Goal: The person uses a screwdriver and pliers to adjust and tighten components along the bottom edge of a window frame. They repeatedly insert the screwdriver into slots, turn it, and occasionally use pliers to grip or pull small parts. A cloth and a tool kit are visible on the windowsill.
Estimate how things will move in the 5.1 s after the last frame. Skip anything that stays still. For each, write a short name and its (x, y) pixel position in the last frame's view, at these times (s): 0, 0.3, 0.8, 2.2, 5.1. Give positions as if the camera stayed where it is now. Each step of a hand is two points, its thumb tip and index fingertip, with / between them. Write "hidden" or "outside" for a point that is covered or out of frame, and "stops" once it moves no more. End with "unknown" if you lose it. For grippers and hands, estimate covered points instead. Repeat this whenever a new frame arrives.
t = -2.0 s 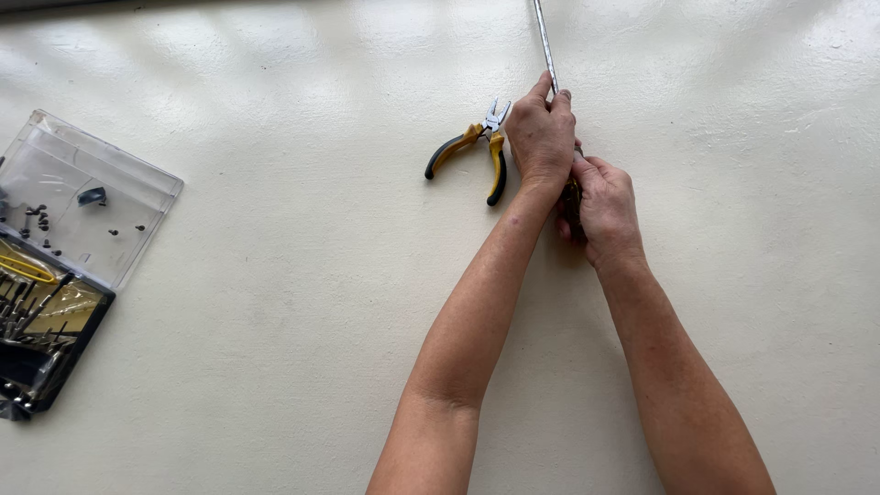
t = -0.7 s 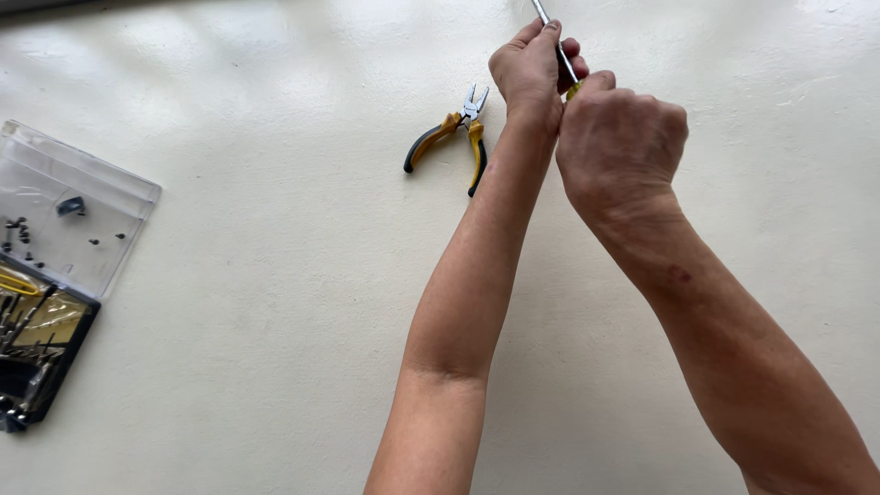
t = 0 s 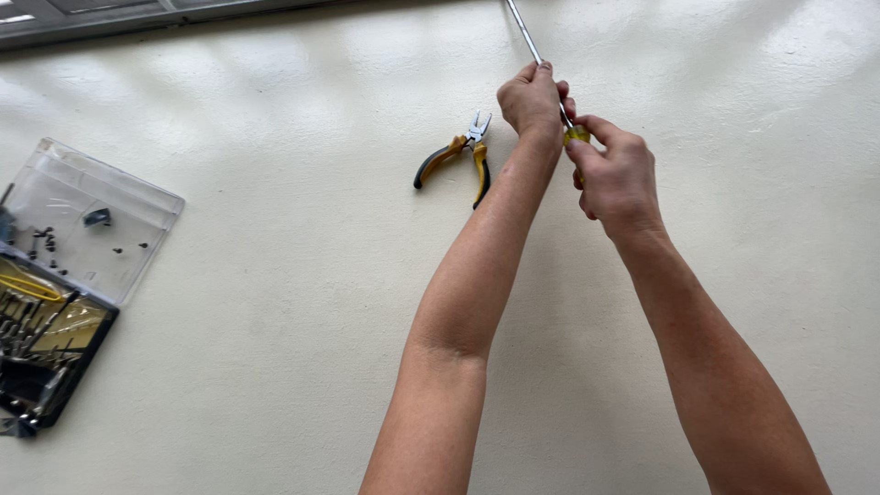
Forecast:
long screwdriver with yellow handle: (550, 85) (516, 62) (529, 83) (535, 69) hidden
left hand: (546, 67)/(548, 64) (517, 42)/(530, 43) outside outside outside
right hand: (576, 141)/(580, 124) (527, 111)/(542, 82) (556, 155)/(572, 144) (551, 137)/(560, 144) outside

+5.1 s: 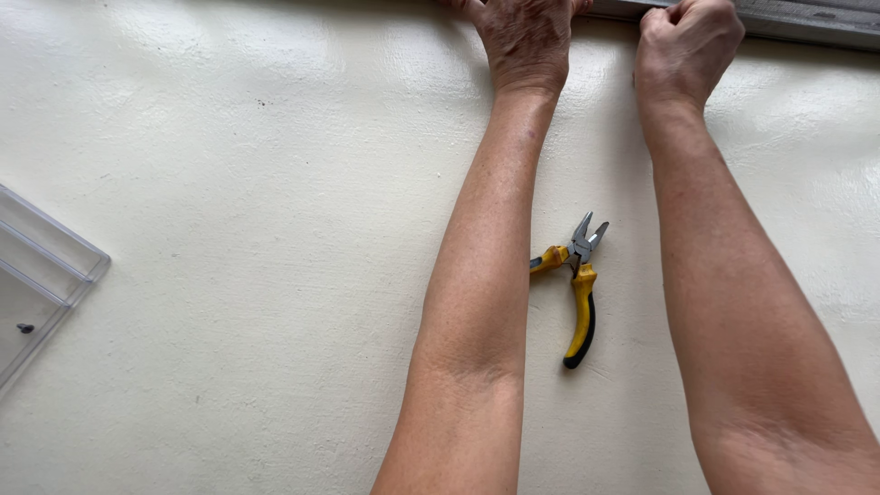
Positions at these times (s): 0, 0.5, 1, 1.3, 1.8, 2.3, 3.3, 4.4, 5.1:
left hand: outside/(562, 0) outside/(572, 2) outside/(563, 0) outside/(545, 20) (530, 5)/(543, 26) (522, 10)/(534, 29) (531, 40)/(529, 31) (430, 175)/(426, 171) (89, 470)/(86, 452)
right hand: (659, 17)/(652, 36) (645, 23)/(644, 27) (654, 6)/(664, 15) (616, 15)/(620, 27) (614, 12)/(619, 26) (605, 15)/(612, 25) (554, 47)/(539, 35) (468, 167)/(474, 133) (135, 412)/(132, 403)

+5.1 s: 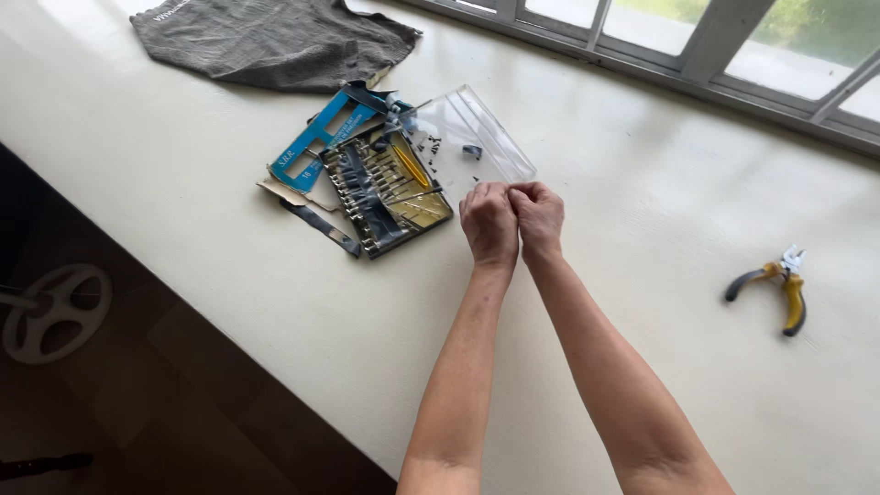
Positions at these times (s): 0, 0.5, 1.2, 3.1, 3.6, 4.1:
left hand: (507, 191)/(507, 184) (706, 257)/(692, 252) outside outside unknown
right hand: (514, 188)/(510, 185) (719, 254)/(721, 265) outside outside outside outside

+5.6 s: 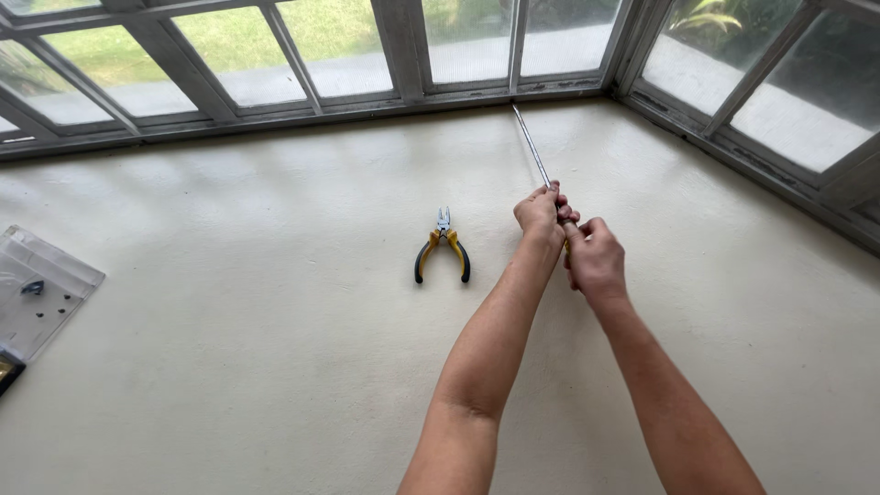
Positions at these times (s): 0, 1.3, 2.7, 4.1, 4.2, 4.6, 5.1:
long screwdriver with yellow handle: (547, 184) (542, 208) (539, 212) (535, 210) (531, 209) (530, 204) (551, 210)
left hand: (553, 183)/(561, 182) (546, 220)/(551, 216) (543, 219)/(537, 205) (535, 210)/(536, 199) (533, 208)/(533, 198) (529, 200)/(531, 190) (513, 158)/(514, 162)
right hand: (573, 222)/(573, 236) (566, 249)/(565, 248) (553, 265)/(563, 250) (536, 264)/(550, 259) (543, 266)/(554, 257) (539, 255)/(551, 256) (573, 253)/(585, 243)

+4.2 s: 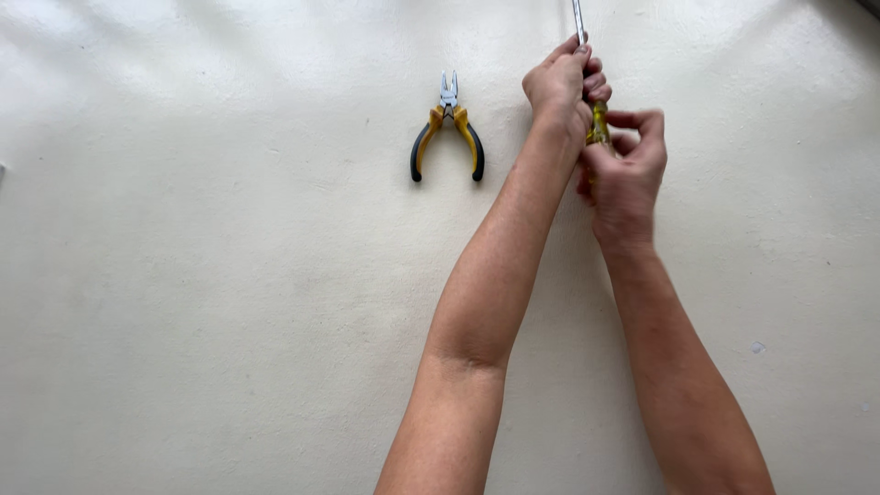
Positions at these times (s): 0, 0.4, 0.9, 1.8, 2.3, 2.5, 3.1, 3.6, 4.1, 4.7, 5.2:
long screwdriver with yellow handle: (583, 49) (581, 41) (614, 49) (639, 38) (640, 40) (638, 36) (625, 56) (600, 62) (607, 53) (610, 53) (615, 57)
left hand: (582, 51)/(583, 36) (578, 38)/(582, 24) outside outside outside outside outside outside outside outside outside
right hand: (594, 135)/(610, 121) (590, 119)/(606, 121) (637, 116)/(655, 102) (657, 118)/(667, 100) (652, 115)/(659, 97) (652, 113)/(658, 95) (645, 127)/(638, 117) (629, 128)/(627, 110) (627, 129)/(631, 109) (632, 127)/(633, 106) (640, 128)/(638, 113)

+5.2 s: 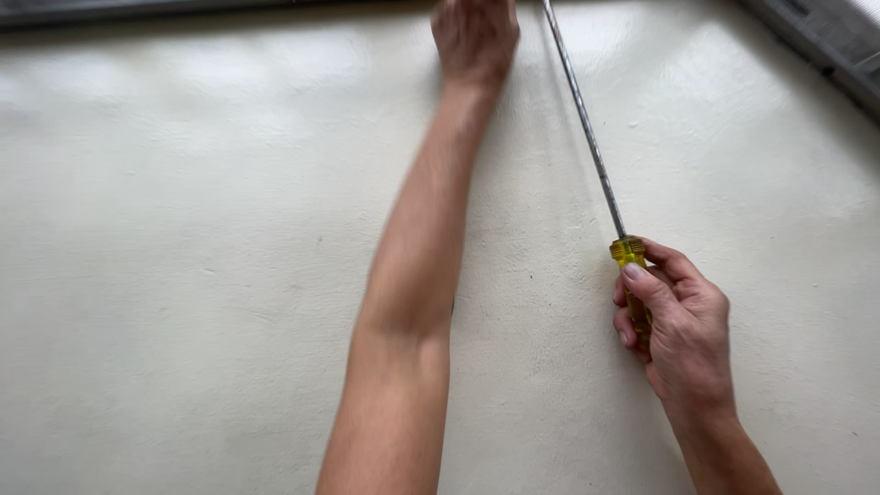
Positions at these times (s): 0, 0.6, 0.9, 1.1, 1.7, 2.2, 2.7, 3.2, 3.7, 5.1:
long screwdriver with yellow handle: (605, 186) (618, 222) (589, 197) (589, 193) (592, 195) (600, 187) (590, 183) (609, 174) (607, 163) (680, 181)
left hand: outside/(510, 10) (591, 156)/(578, 145) (586, 156)/(569, 133) (585, 155)/(570, 136) (585, 157)/(572, 139) (594, 140)/(590, 129) (585, 135)/(574, 121) (600, 130)/(585, 110) (584, 112)/(584, 94) (514, 8)/outside
right hand: (636, 273)/(631, 247) (635, 293)/(635, 291) (609, 274)/(600, 279) (608, 273)/(599, 277) (610, 273)/(600, 275) (625, 263)/(611, 269) (605, 258)/(613, 262) (621, 248)/(653, 254) (632, 247)/(645, 227) (687, 264)/(705, 224)

